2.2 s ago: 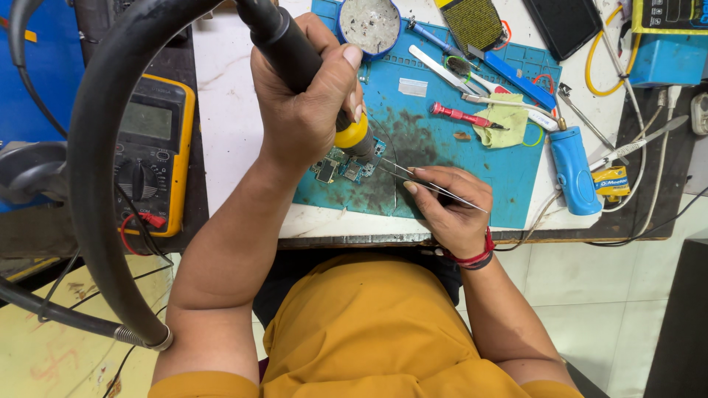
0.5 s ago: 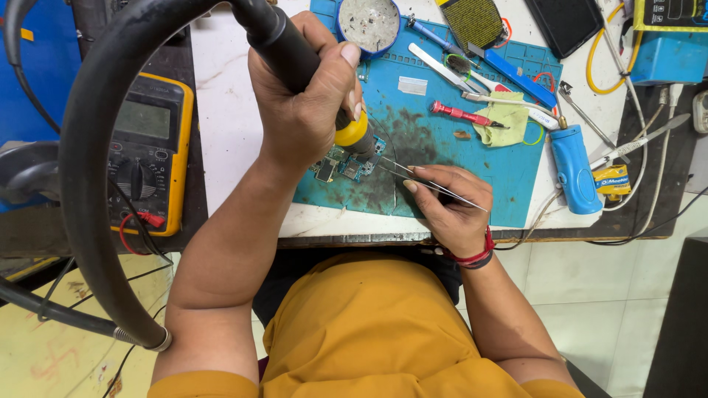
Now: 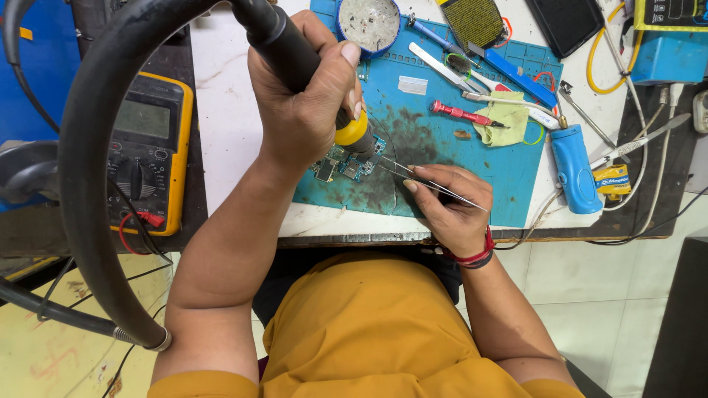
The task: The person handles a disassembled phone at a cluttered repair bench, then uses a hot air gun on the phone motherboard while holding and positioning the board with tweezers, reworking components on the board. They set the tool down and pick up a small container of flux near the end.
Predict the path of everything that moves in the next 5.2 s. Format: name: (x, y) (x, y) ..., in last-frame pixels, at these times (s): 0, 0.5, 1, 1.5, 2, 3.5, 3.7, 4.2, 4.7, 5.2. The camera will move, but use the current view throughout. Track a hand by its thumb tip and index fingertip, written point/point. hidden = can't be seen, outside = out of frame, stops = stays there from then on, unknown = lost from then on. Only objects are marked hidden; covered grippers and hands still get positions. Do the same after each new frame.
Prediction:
hot air gun with black handle and yellow collar: (308, 78) (309, 78) (318, 85) (319, 85) (310, 78) (309, 74) (309, 74) (286, 67) (254, 55) (231, 49)
metal tweezers: (434, 186) (434, 184) (433, 184) (433, 185) (433, 184) (435, 183) (435, 183) (448, 180) (413, 210) (408, 208)
left hand: (353, 51)/(333, 75) (354, 50)/(335, 74) (362, 55)/(342, 82) (361, 55)/(342, 82) (354, 51)/(335, 75) (354, 47)/(335, 78) (352, 47)/(333, 77) (328, 37)/(314, 64) (284, 13)/(281, 36) (249, 4)/(262, 33)
right hand: (410, 185)/(417, 169) (408, 184)/(416, 168) (409, 184)/(416, 168) (409, 184)/(416, 168) (409, 184)/(416, 168) (411, 184)/(419, 168) (411, 183)/(418, 167) (424, 179)/(431, 165) (401, 201)/(404, 192) (400, 200)/(400, 192)

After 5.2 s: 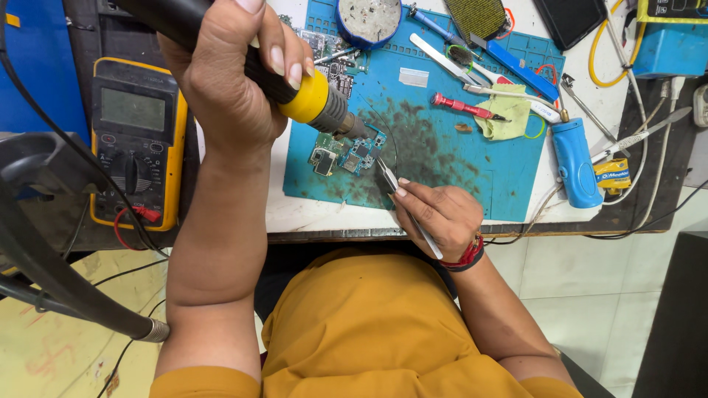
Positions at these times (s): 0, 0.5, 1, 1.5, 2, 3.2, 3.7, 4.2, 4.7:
hot air gun with black handle and yellow collar: (227, 46) (222, 43) (221, 42) (213, 48) (240, 46) (54, 93) (82, 85) (98, 73) (264, 53)
metal tweezers: (408, 206) (424, 202) (491, 168) (452, 185) (386, 198) (341, 169) (344, 186) (371, 186) (416, 181)
blue phone circuit board: (363, 150) (363, 150) (363, 150) (363, 150) (363, 150) (384, 131) (394, 127) stops
green phone circuit board: (327, 154) (327, 154) (327, 154) (327, 154) (327, 154) (328, 155) (337, 160) (337, 166) (337, 166)
left hand: outside/(259, 30) outside/(253, 22) outside/(254, 24) (231, 0)/(244, 35) (279, 5)/(276, 48) outside/(70, 43) (26, 23)/(97, 47) (56, 11)/(116, 35) (302, 16)/(301, 51)
right hand: (400, 198)/(400, 191) (416, 188)/(418, 182) (473, 158)/(481, 150) (433, 179)/(444, 168) (367, 198)/(374, 184) (343, 193)/(329, 172) (339, 191)/(329, 172) (358, 198)/(355, 180) (394, 181)/(401, 165)

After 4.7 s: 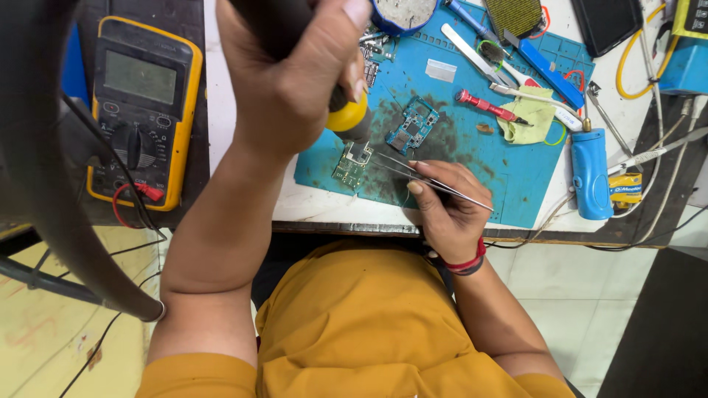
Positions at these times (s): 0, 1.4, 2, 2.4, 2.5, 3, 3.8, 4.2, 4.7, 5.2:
hot air gun with black handle and yellow collar: (304, 44) (316, 42) (315, 40) (318, 42) (317, 44) (327, 55) stops
metal tweezers: (434, 184) (418, 175) (420, 172) (420, 172) (419, 172) (420, 174) (424, 170) (424, 168) stops
left hand: (350, 8)/(344, 45) (379, 12)/(350, 55) (379, 10)/(347, 55) (382, 12)/(350, 59) (382, 16)/(351, 60) (391, 29)/(353, 67) stops
right hand: (410, 182)/(419, 166) (392, 169)/(404, 158) (393, 165)/(404, 156) (393, 164)/(405, 155) (394, 164)/(405, 154) (394, 165)/(405, 157) (398, 162)/(409, 154) stops

